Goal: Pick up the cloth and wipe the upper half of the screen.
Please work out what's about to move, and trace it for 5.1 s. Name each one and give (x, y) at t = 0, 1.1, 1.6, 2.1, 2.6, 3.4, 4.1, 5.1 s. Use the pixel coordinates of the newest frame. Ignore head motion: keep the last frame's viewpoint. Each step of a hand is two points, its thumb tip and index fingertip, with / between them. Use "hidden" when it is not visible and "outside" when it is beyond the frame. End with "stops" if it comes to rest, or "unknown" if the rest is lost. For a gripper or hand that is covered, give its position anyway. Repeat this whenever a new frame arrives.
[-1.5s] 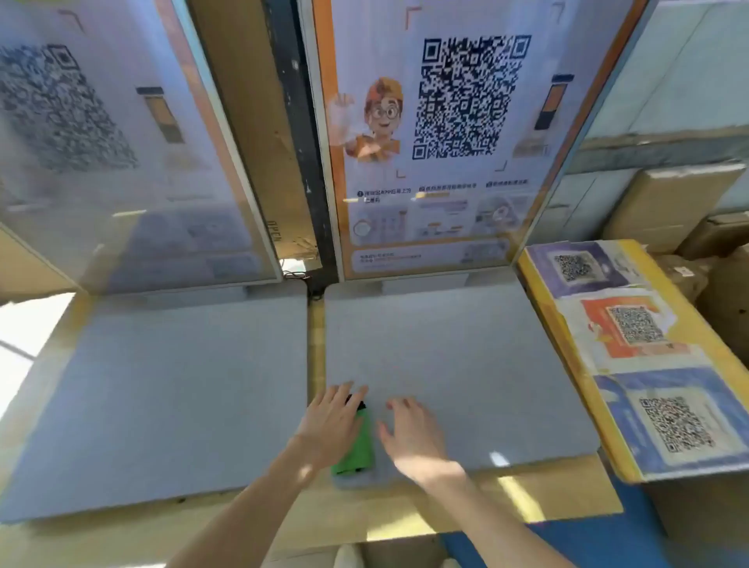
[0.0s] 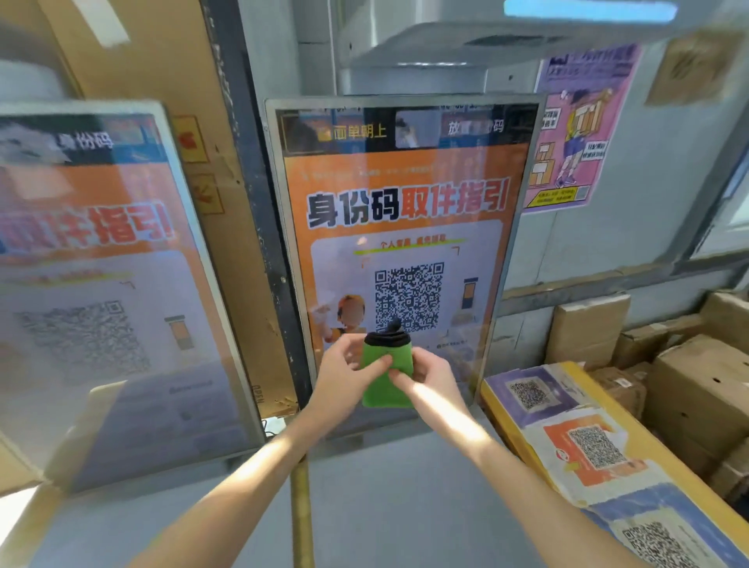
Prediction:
green folded cloth with black trim: (386, 368) (342, 169) (294, 123) (310, 113) (337, 114) (394, 140) (426, 115) (466, 114)
left hand: (390, 361)/(378, 341) (311, 206)/(311, 185) (328, 263)/(324, 220) (332, 268)/(324, 225) (348, 255)/(338, 220) (360, 253)/(364, 206) (381, 243)/(383, 200) (412, 229)/(410, 188)
right hand: (395, 376)/(388, 363) (337, 210)/(342, 171) (313, 159)/(284, 118) (336, 149)/(303, 109) (366, 151)/(330, 108) (411, 169)/(387, 135) (431, 153)/(427, 106) (463, 154)/(462, 110)

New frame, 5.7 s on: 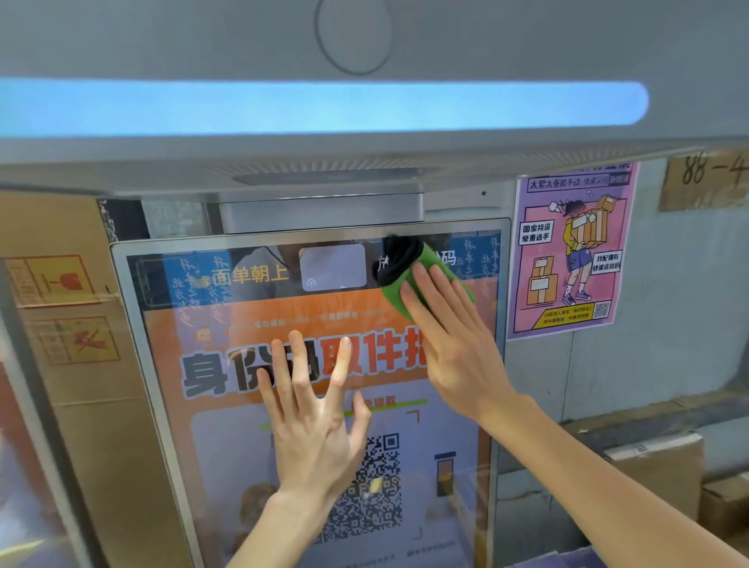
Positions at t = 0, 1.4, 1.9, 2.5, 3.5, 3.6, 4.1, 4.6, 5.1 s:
green folded cloth with black trim: (424, 281) (468, 284) (431, 279) (395, 325) (321, 329) (324, 345) (269, 346) (255, 349) (183, 386)
left hand: (352, 391)/(338, 340) (351, 399)/(337, 345) (347, 403)/(335, 348) (344, 412)/(334, 352) (271, 425)/(249, 364) (262, 434)/(237, 375) (241, 463)/(219, 395) (223, 497)/(216, 423) (212, 538)/(214, 453)
right hand: (431, 323)/(415, 276) (462, 320)/(460, 276) (433, 320)/(421, 271) (420, 362)/(384, 321) (358, 363)/(307, 328) (363, 373)/(310, 341) (306, 375)/(252, 344) (290, 378)/(240, 346) (221, 410)/(160, 388)

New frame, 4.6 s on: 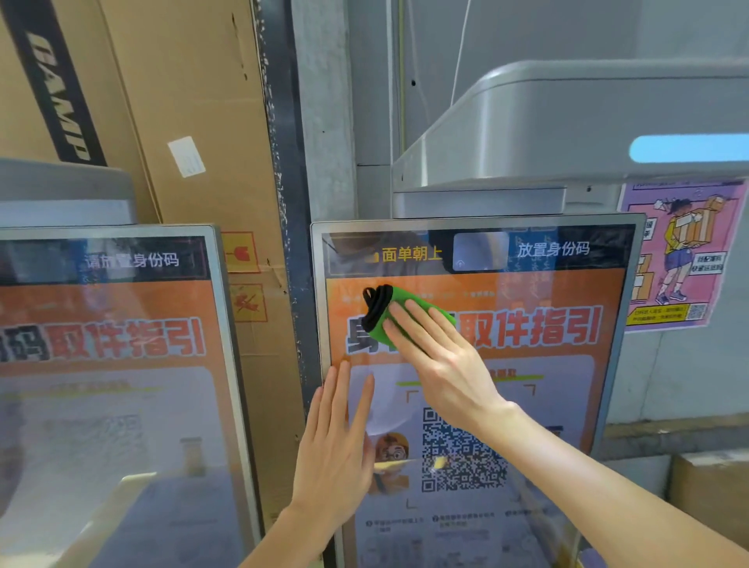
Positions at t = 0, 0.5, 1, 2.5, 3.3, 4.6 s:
green folded cloth with black trim: (406, 317) (344, 343) (363, 362) (482, 324) (490, 327) (577, 303)
left hand: (363, 440)/(364, 377) (353, 472)/(358, 403) (362, 482)/(359, 405) (401, 431)/(409, 377) (408, 428)/(410, 378) (472, 419)/(472, 371)
right hand: (434, 345)/(395, 314) (373, 366)/(329, 343) (397, 369)/(351, 360) (509, 346)/(474, 318) (508, 354)/(481, 326) (580, 331)/(575, 296)

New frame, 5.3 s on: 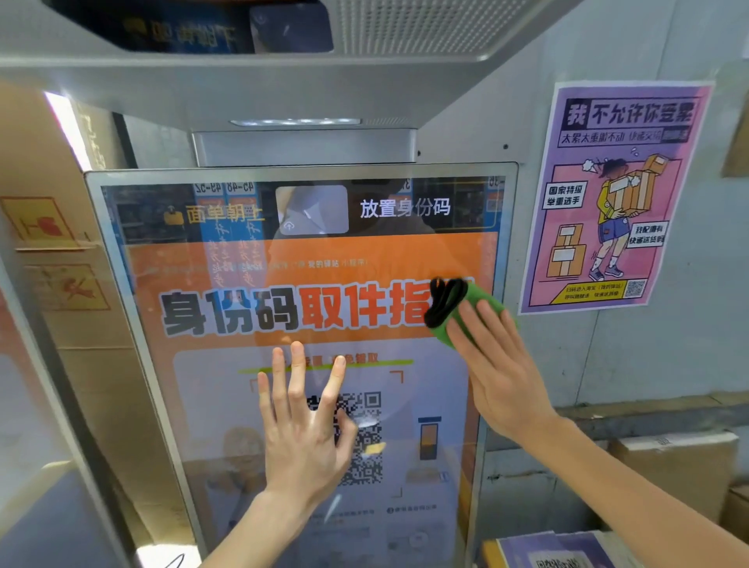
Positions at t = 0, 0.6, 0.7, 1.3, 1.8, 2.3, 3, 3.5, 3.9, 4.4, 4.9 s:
green folded cloth with black trim: (470, 316) (450, 380) (450, 375) (407, 340) (388, 326) (349, 345) (280, 343) (275, 373) (229, 317) (217, 351) (172, 322)
left hand: (338, 409)/(334, 357) (338, 410)/(334, 358) (338, 410)/(335, 357) (334, 415)/(333, 360) (298, 421)/(289, 365) (284, 428)/(258, 370) (229, 440)/(204, 381) (228, 449)/(205, 384) (203, 479)/(185, 413) (190, 494)/(174, 429) (178, 517)/(172, 446)
right hand: (479, 346)/(462, 310) (473, 398)/(435, 376) (473, 394)/(433, 369) (432, 365)/(394, 335) (407, 357)/(375, 318) (380, 373)/(336, 339) (316, 370)/(266, 342) (309, 397)/(261, 371) (262, 347)/(216, 312) (247, 380)/(200, 346) (200, 352)/(161, 319)

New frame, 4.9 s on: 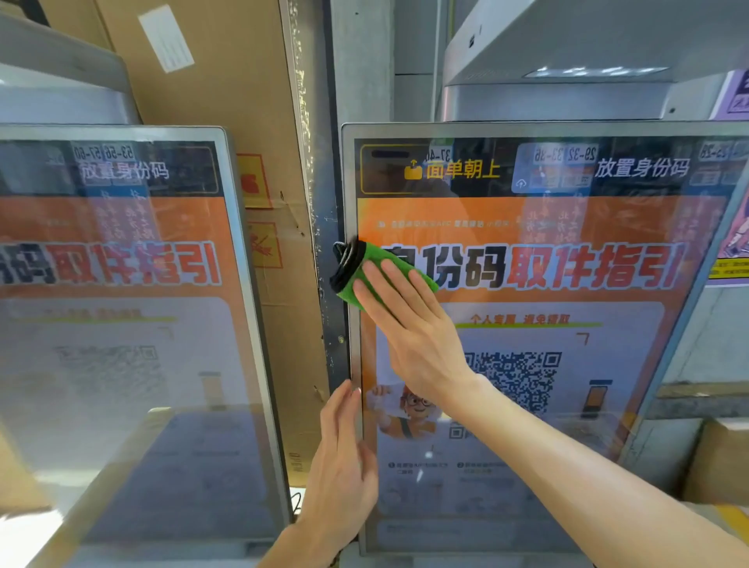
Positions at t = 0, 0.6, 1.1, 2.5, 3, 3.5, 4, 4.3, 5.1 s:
green folded cloth with black trim: (382, 275) (378, 355) (428, 330) (507, 358) (549, 347) (553, 370) (599, 356) (571, 397) (640, 339)
left hand: (368, 453)/(361, 390) (342, 427)/(327, 386) (383, 440)/(364, 383) (429, 454)/(425, 391) (464, 450)/(472, 390) (468, 447)/(471, 391) (505, 455)/(516, 396) (506, 449)/(515, 391) (510, 444)/(515, 394)
right hand: (409, 304)/(371, 272) (398, 380)/(366, 348) (451, 354)/(422, 326) (526, 378)/(497, 350) (562, 368)/(538, 342) (569, 388)/(542, 362) (607, 380)/(593, 348) (592, 407)/(562, 391) (645, 359)/(638, 334)

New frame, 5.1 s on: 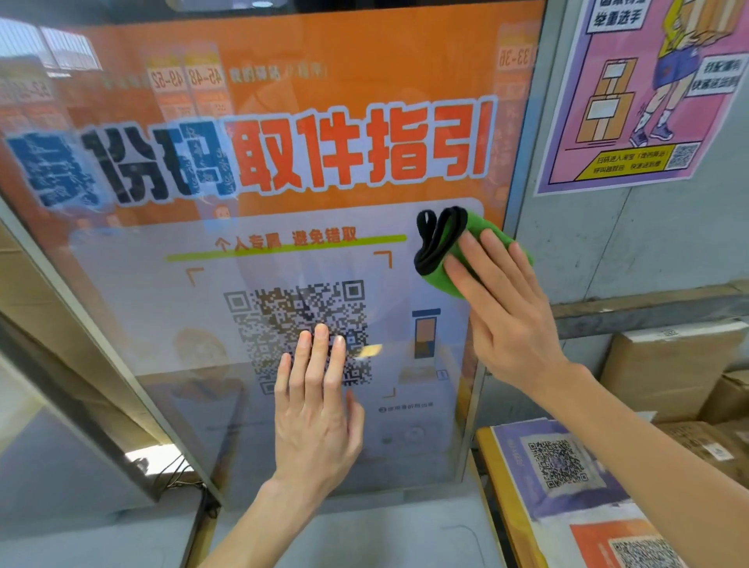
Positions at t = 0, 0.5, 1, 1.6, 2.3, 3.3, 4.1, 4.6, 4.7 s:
green folded cloth with black trim: (470, 253) (474, 263) (455, 367) (427, 317) (384, 376) (321, 365) (257, 394) (220, 376) (189, 341)
left hand: (346, 392)/(329, 336) (351, 387)/(330, 337) (348, 388)/(328, 337) (330, 404)/(326, 344) (308, 414)/(302, 352) (223, 430)/(223, 361) (176, 426)/(170, 364) (159, 441)/(138, 378) (165, 444)/(121, 377)
right hand: (480, 278)/(464, 246) (488, 286)/(468, 256) (486, 375)/(442, 361) (451, 335)/(413, 309) (412, 382)/(369, 371) (346, 378)/(307, 362) (284, 403)/(244, 385) (248, 387)/(206, 369) (221, 357)/(175, 334)

